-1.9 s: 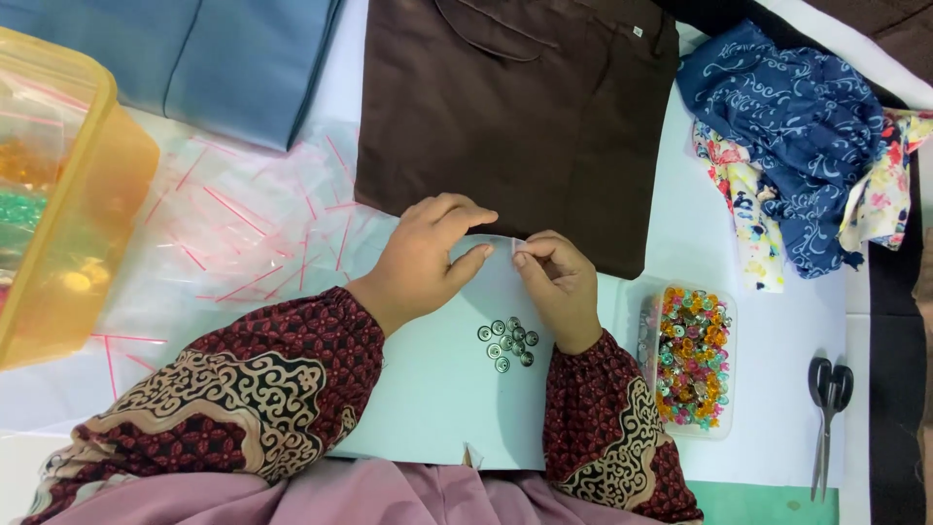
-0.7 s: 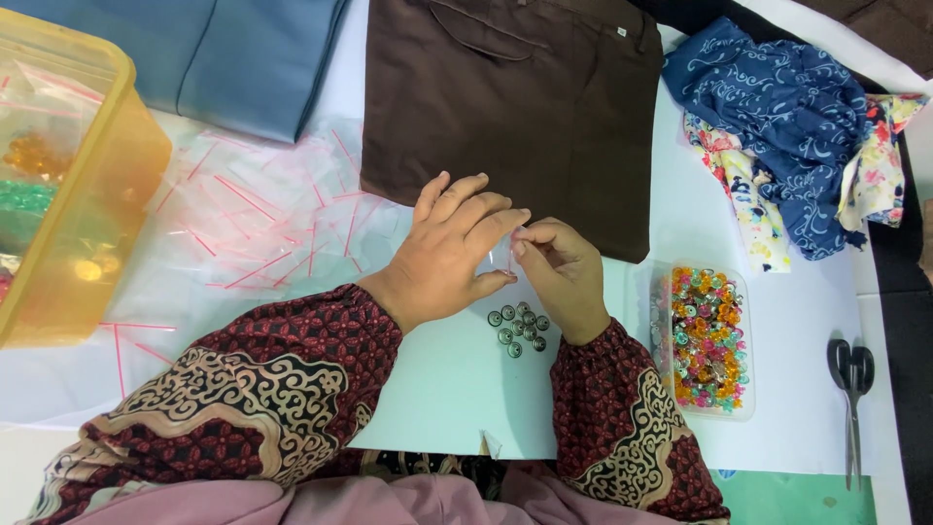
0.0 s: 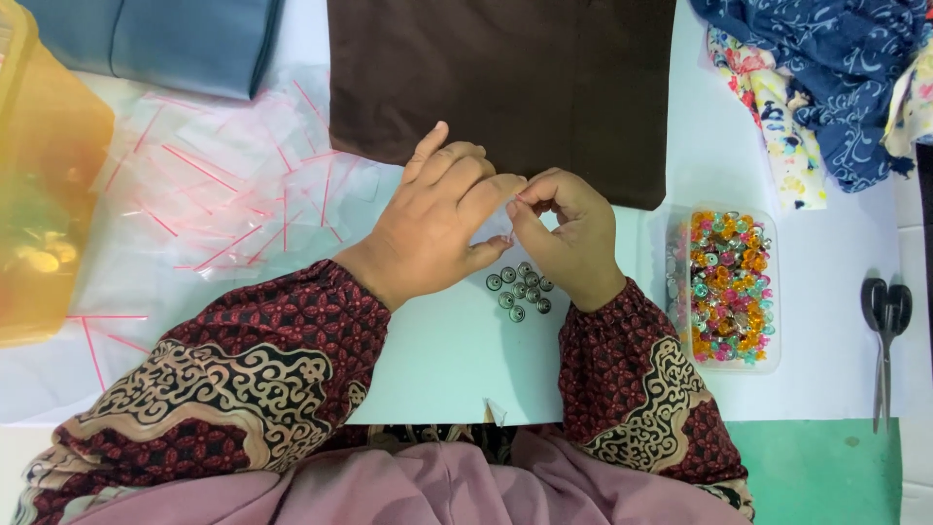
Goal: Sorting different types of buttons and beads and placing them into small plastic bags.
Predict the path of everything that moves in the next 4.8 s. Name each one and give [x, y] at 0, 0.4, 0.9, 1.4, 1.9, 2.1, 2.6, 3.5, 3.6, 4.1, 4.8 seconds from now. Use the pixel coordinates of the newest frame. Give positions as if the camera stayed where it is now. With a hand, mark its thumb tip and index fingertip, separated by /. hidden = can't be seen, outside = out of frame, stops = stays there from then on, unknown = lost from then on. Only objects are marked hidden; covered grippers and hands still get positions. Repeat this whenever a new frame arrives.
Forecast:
small clear zip bag: [500, 219] [483, 181] [484, 185] [491, 199] [497, 208] [491, 194] [491, 197] [501, 223] stops
round metal button: [507, 274] [507, 274] [516, 258] [526, 240] hidden hidden hidden hidden hidden hidden hidden
left hand: [506, 234]/[519, 181] [494, 208]/[491, 143] [501, 215]/[490, 150] [500, 225]/[505, 158] [507, 236]/[511, 169] [501, 221]/[499, 154] [496, 223]/[504, 157] [507, 249]/[518, 182] [506, 246]/[517, 181] [507, 247]/[515, 181] [506, 254]/[522, 187]
right hand: [512, 202]/[517, 207] [521, 253]/[513, 250] [509, 282]/[497, 289] [536, 245]/[522, 252] [527, 245]/[529, 241] [498, 281]/[494, 274] [498, 288]/[515, 300] [538, 245]/[537, 246] [532, 268]/[528, 262] [526, 268]/[527, 273] [547, 221]/[538, 218]

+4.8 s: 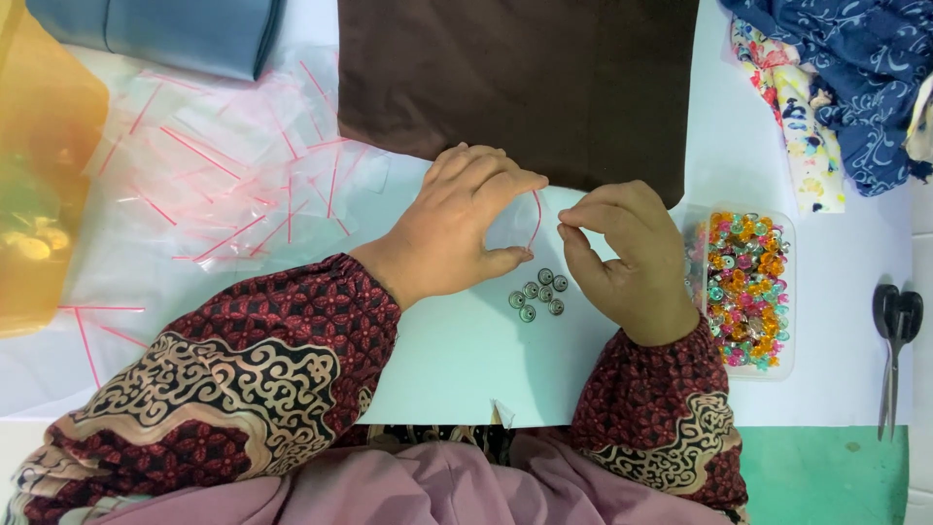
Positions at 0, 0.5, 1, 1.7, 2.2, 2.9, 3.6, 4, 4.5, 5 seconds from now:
small clear zip bag: [519, 220] [518, 220] [518, 223] [517, 223] [518, 224] [505, 198] [513, 209] [519, 221] [517, 218] [521, 226]
round metal button: [545, 276] [546, 278] [576, 223] hidden hidden hidden hidden hidden hidden hidden
round metal button: [560, 283] [560, 283] [560, 283] [561, 283] [565, 239] hidden hidden hidden hidden hidden
round metal button: [531, 290] [531, 290] [531, 290] [531, 290] [531, 290] [531, 290] [571, 245] hidden hidden hidden
round metal button: [544, 293] [544, 293] [544, 293] [544, 293] [544, 293] [544, 293] [544, 293] [544, 293] [550, 293] [574, 247]
left hand: [520, 250]/[542, 181] [520, 250]/[542, 183] [520, 254]/[542, 187] [520, 254]/[541, 185] [519, 253]/[543, 186] [525, 229]/[529, 157] [525, 237]/[538, 169] [526, 250]/[546, 184] [528, 247]/[542, 181] [529, 254]/[548, 188]
right hand: [568, 218]/[560, 214] [555, 281]/[550, 281] [576, 223]/[568, 225] [574, 282]/[572, 277] [572, 236]/[568, 240] [560, 266]/[552, 259] [571, 246]/[572, 238] [570, 237]/[569, 227] [554, 293]/[554, 296] [575, 246]/[569, 257]

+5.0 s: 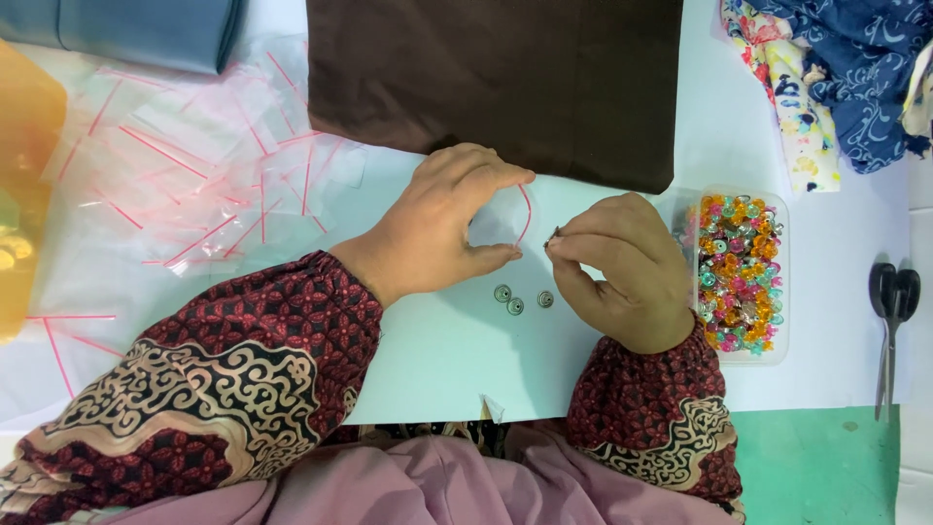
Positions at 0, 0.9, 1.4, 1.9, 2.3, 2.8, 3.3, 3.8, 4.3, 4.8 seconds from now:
small clear zip bag: [501, 216] [499, 207] [498, 213] [501, 217] [478, 168] [501, 211] [484, 170] [485, 175] [503, 233] [503, 230]
round metal button: [545, 299] [541, 291] [546, 248] hidden hidden hidden hidden hidden hidden hidden
round metal button: [503, 293] [503, 293] [503, 293] [503, 293] [494, 300] [553, 248] hidden hidden hidden hidden
round metal button: [515, 306] [515, 306] [515, 306] [515, 306] [515, 306] [515, 306] [514, 284] [514, 260] hidden hidden
left hand: [511, 245]/[527, 176] [510, 238]/[522, 169] [507, 243]/[522, 172] [516, 245]/[528, 176] [502, 180]/[494, 118] [526, 235]/[532, 167] [505, 192]/[501, 124] [504, 202]/[511, 141] [519, 270]/[534, 198] [513, 260]/[535, 189]
right hand: [555, 236]/[548, 248] [548, 288]/[552, 296] [547, 248]/[537, 255] [538, 245]/[544, 235] [499, 294]/[496, 298] [546, 252]/[549, 252] [518, 294]/[512, 285] [516, 264]/[509, 268] [535, 241]/[544, 229] [517, 231]/[520, 224]

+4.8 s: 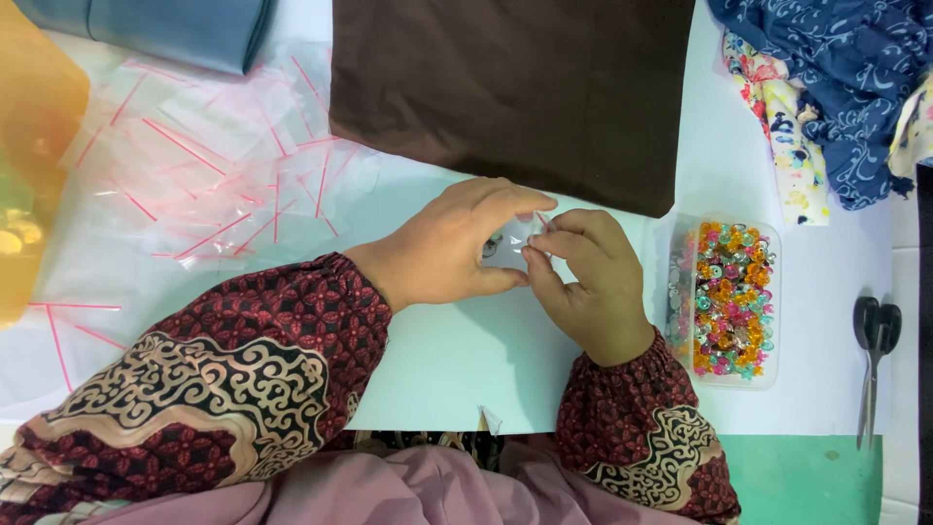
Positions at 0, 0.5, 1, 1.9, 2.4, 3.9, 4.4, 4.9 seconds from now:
small clear zip bag: [515, 242] [534, 219] [537, 186] [547, 201] [537, 218] [511, 241] stops
left hand: [521, 272]/[549, 205] [510, 244]/[527, 221] [520, 236]/[529, 210] [514, 216]/[525, 206] [515, 210]/[528, 212] [504, 221]/[516, 223] [508, 208]/[513, 230] [506, 208]/[518, 230]
right hand: [529, 244]/[533, 238] [574, 224]/[585, 204] [539, 232]/[602, 153] [540, 221]/[570, 178] [538, 216]/[538, 212] [525, 229]/[530, 226] [549, 211]/[536, 222] [553, 215]/[538, 224]

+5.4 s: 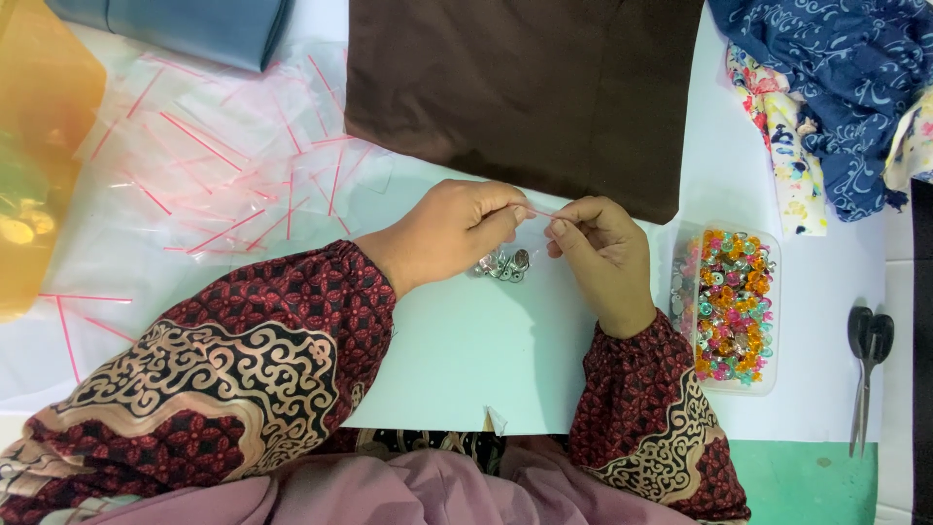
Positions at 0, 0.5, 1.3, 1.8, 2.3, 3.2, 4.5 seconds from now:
small clear zip bag: [519, 242] [519, 241] [518, 241] [520, 237] [550, 210] [540, 209] [540, 213]
left hand: [517, 210]/[531, 220] [515, 209]/[530, 215] [517, 209]/[530, 216] [518, 208]/[529, 218] [513, 234]/[529, 208] [520, 245]/[533, 221] [521, 229]/[533, 220]
right hand: [556, 222]/[555, 222] [556, 220]/[561, 221] [554, 221]/[561, 222] [559, 218]/[564, 217] [554, 219]/[558, 219] [531, 251]/[548, 199] [552, 230]/[552, 209]

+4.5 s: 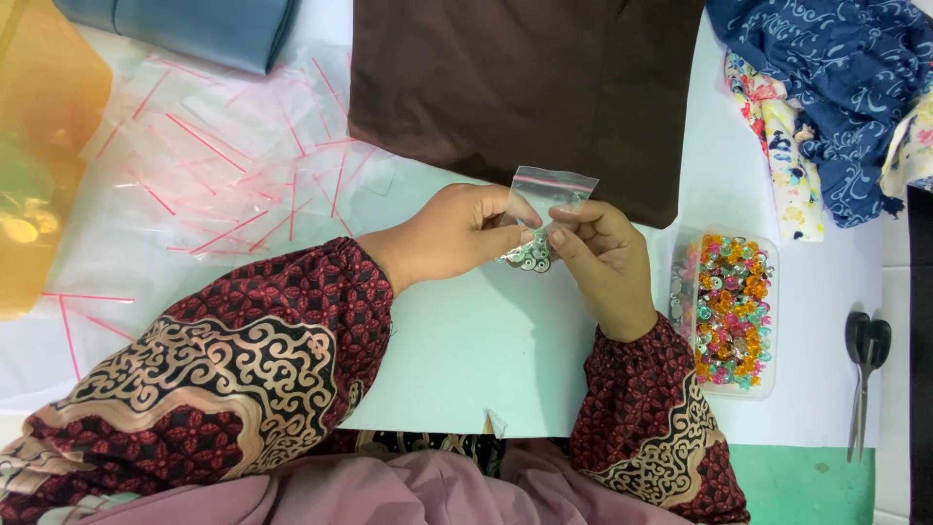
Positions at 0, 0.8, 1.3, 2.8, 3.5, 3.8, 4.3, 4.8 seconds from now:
small clear zip bag: [542, 217] [537, 235] [535, 226] [540, 216] [582, 236] [560, 210] [534, 240] [533, 241]
left hand: [523, 233]/[535, 223] [522, 215]/[545, 204] [509, 200]/[544, 193] [513, 202]/[533, 201] [519, 210]/[537, 191] [514, 206]/[524, 197] [515, 230]/[527, 227] [515, 238]/[525, 234]
right hand: [553, 234]/[554, 213] [551, 233]/[554, 226] [525, 292]/[575, 189] [521, 240]/[520, 227] [575, 238]/[580, 214] [577, 225]/[586, 199] [546, 244]/[551, 208] [531, 261]/[553, 196]

